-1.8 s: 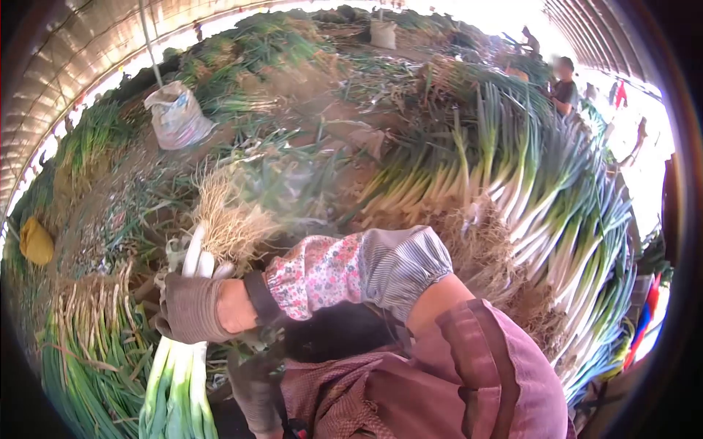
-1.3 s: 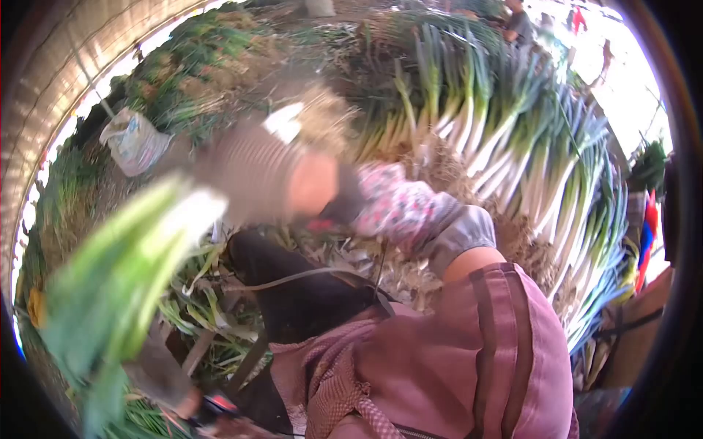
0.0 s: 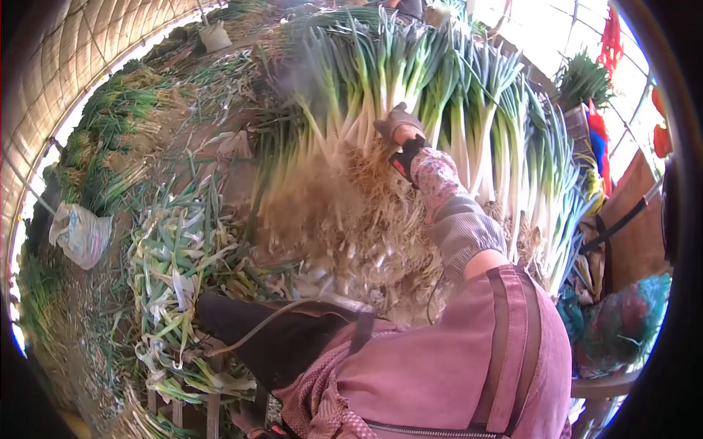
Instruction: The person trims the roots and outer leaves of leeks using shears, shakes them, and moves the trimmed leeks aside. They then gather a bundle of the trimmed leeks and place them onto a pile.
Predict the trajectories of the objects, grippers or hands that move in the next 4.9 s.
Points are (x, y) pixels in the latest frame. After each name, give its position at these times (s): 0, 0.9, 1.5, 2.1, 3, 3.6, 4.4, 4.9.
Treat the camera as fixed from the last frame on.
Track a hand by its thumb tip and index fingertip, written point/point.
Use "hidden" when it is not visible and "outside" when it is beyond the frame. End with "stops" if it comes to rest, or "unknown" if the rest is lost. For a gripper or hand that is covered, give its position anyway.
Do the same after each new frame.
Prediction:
metal shears: hidden hidden (173, 355) (190, 384) (188, 394) (213, 426) hidden hidden
left hand: (242, 398)/(238, 396) (245, 401)/(241, 402) (241, 416)/(235, 417) outside outside outside (173, 433)/(158, 424) (154, 432)/(145, 423)
right hand: (378, 122)/(408, 106) (217, 302)/(207, 281) (183, 355)/(186, 354) (209, 381)/(209, 380) (208, 392)/(207, 390) (238, 418)/(215, 410) (232, 412)/(209, 399) (253, 403)/(235, 393)

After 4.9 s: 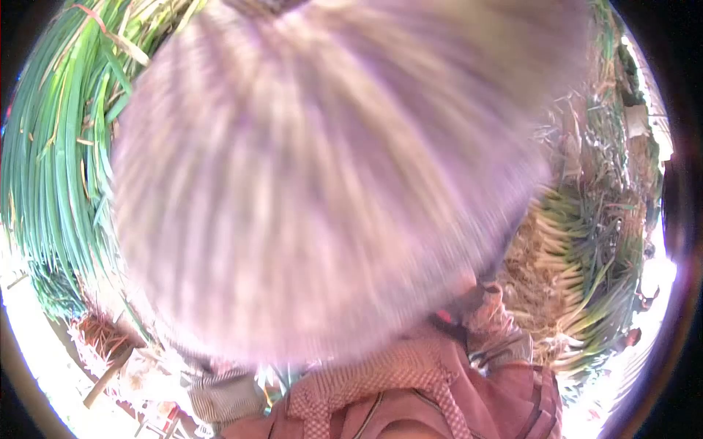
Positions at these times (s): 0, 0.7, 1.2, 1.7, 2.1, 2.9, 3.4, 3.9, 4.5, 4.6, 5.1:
metal shears: hidden (381, 198) (397, 204) (374, 127) (366, 126) (434, 158) (422, 153) (387, 193) (394, 188) (393, 189) (400, 195)
leek with green leaves: hidden (309, 173) (335, 185) (328, 181) (328, 181) (370, 179) (369, 185) (369, 178) stops
slender leek with green leaves: hidden hidden hidden hidden hidden hidden hidden hidden (294, 159) (311, 156) (317, 130)
thick leek with brown outer skin: hidden hidden hidden hidden hidden hidden hidden hidden (316, 173) (333, 179) (299, 177)
left hand: (493, 238)/(526, 187) (333, 173)/(307, 158) (352, 188)/(331, 165) (346, 192)/(325, 159) (339, 192)/(328, 167) (377, 187)/(379, 163) (379, 197)/(377, 172) (200, 94)/(154, 85) (315, 187)/(283, 162) (335, 182)/(304, 168) (307, 154)/(283, 112)
right hand: (386, 257)/(391, 213) (394, 241)/(403, 211) (404, 255)/(421, 220) (373, 172)/(396, 154) (372, 174)/(395, 153) (424, 201)/(449, 179) (420, 183)/(435, 164) (390, 235)/(398, 201) (399, 238)/(414, 201) (401, 246)/(416, 213) (407, 241)/(423, 215)

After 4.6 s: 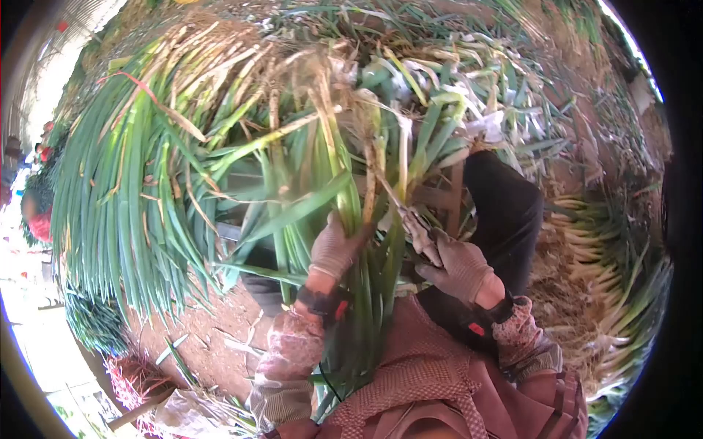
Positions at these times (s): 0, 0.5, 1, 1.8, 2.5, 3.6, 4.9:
metal shears: (413, 225) (419, 229) (416, 251) (400, 205) (404, 226) (427, 198) (428, 223)
slender leek with green leaves: (347, 209) (346, 188) (347, 199) (345, 194) (363, 227) (371, 224) (392, 210)
thick leek with brown outer skin: (366, 225) (339, 225) (339, 225) (339, 225) (339, 225) (339, 225) (367, 245)
left hand: (367, 227)/(342, 219) (343, 207)/(320, 175) (387, 226)/(378, 205) (359, 193)/(340, 185) (369, 236)/(353, 221) (379, 249)/(365, 217) (374, 244)/(356, 226)
right hand: (424, 270)/(435, 242) (429, 265)/(441, 243) (425, 284)/(435, 258) (412, 242)/(422, 216) (414, 258)/(430, 242) (426, 231)/(436, 203) (436, 256)/(448, 235)

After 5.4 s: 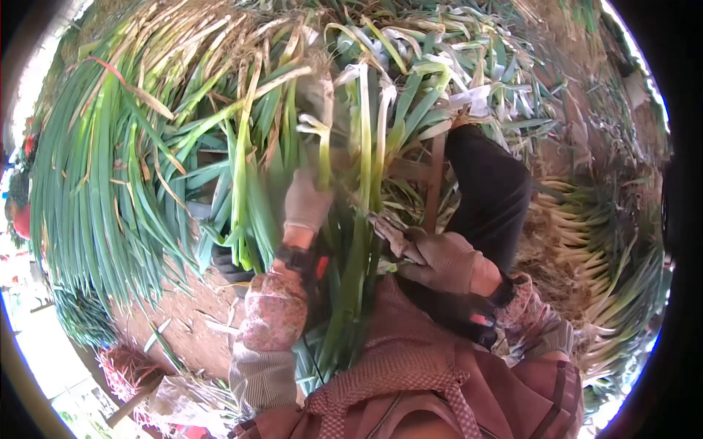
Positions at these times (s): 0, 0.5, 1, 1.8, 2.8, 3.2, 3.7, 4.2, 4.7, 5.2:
metal shears: (390, 233) (373, 200) (368, 148) (382, 232) (361, 143) (371, 127) (402, 184) (403, 161) (401, 161) (416, 158)
thick leek with brown outer skin: (323, 192) (326, 193) (326, 187) (323, 193) (324, 185) (332, 187) (356, 194) (365, 197) (364, 193) (378, 200)
left hand: (332, 188)/(311, 171) (337, 193)/(319, 181) (331, 193)/(321, 182) (333, 190)/(309, 178) (330, 189)/(312, 164) (338, 193)/(330, 167) (364, 203)/(358, 180) (371, 208)/(359, 184) (366, 205)/(355, 178) (382, 216)/(371, 184)
right hand: (404, 267)/(410, 239) (386, 236)/(406, 215) (376, 180)/(397, 166) (393, 273)/(401, 245) (372, 169)/(391, 157) (375, 157)/(399, 144) (409, 221)/(428, 198) (403, 186)/(423, 172) (410, 186)/(425, 170) (417, 193)/(436, 177)

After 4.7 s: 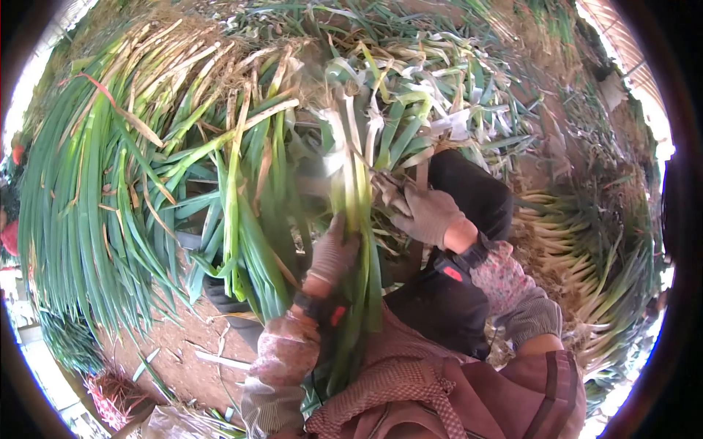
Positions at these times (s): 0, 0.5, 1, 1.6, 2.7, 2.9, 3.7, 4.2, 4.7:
metal shears: (389, 190) (403, 187) (384, 174) (379, 177) (372, 210) (392, 209) (370, 232) (356, 166) (352, 160)
thick leek with brown outer skin: (353, 222) (366, 227) (361, 228) (358, 228) (337, 227) stops
thin yellow-green leek: (232, 195) (232, 195) (232, 195) (232, 195) (240, 189) (303, 179) (316, 213) (319, 212) (334, 226)
left hand: (355, 234)/(344, 208) (371, 244)/(359, 213) (359, 243)/(357, 222) (360, 242)/(357, 223) (254, 176)/(237, 178) (320, 167)/(305, 165) (325, 208)/(305, 197) (324, 216)/(312, 204) (334, 244)/(328, 227)
right hand: (398, 214)/(411, 197) (405, 220)/(423, 204) (391, 202)/(410, 199) (385, 206)/(402, 209) (382, 245)/(395, 226) (396, 243)/(406, 221) (382, 264)/(393, 243) (366, 189)/(383, 180) (357, 183)/(378, 174)

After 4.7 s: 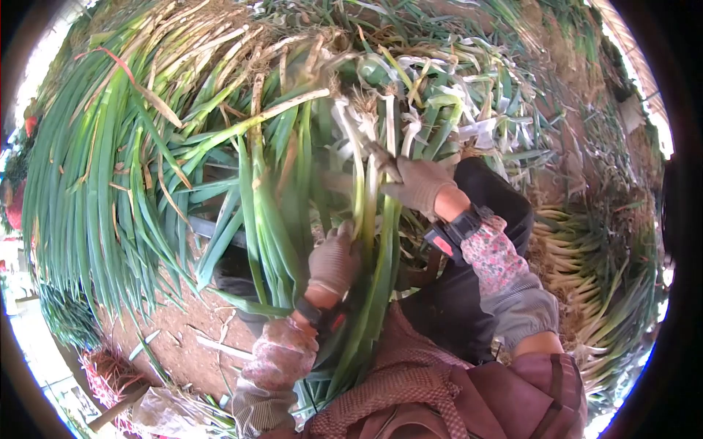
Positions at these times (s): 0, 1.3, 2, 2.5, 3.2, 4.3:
metal shears: (382, 159) (392, 200) (393, 211) (384, 174) (392, 240) (397, 151)
thin yellow-green leek: (357, 225) (350, 211) (350, 211) (350, 211) hidden hidden
leek with pale stem: (218, 137) (268, 132) (334, 196) (333, 192) (330, 204) (353, 220)
left hand: (355, 243)/(350, 225) (276, 145)/(251, 142) (344, 189)/(327, 173) (346, 197)/(323, 178) (342, 209)/(321, 199) (362, 232)/(350, 202)
right hand: (386, 183)/(407, 176) (401, 235)/(410, 209) (404, 241)/(417, 222) (394, 198)/(408, 184) (406, 274)/(411, 249) (401, 182)/(419, 175)

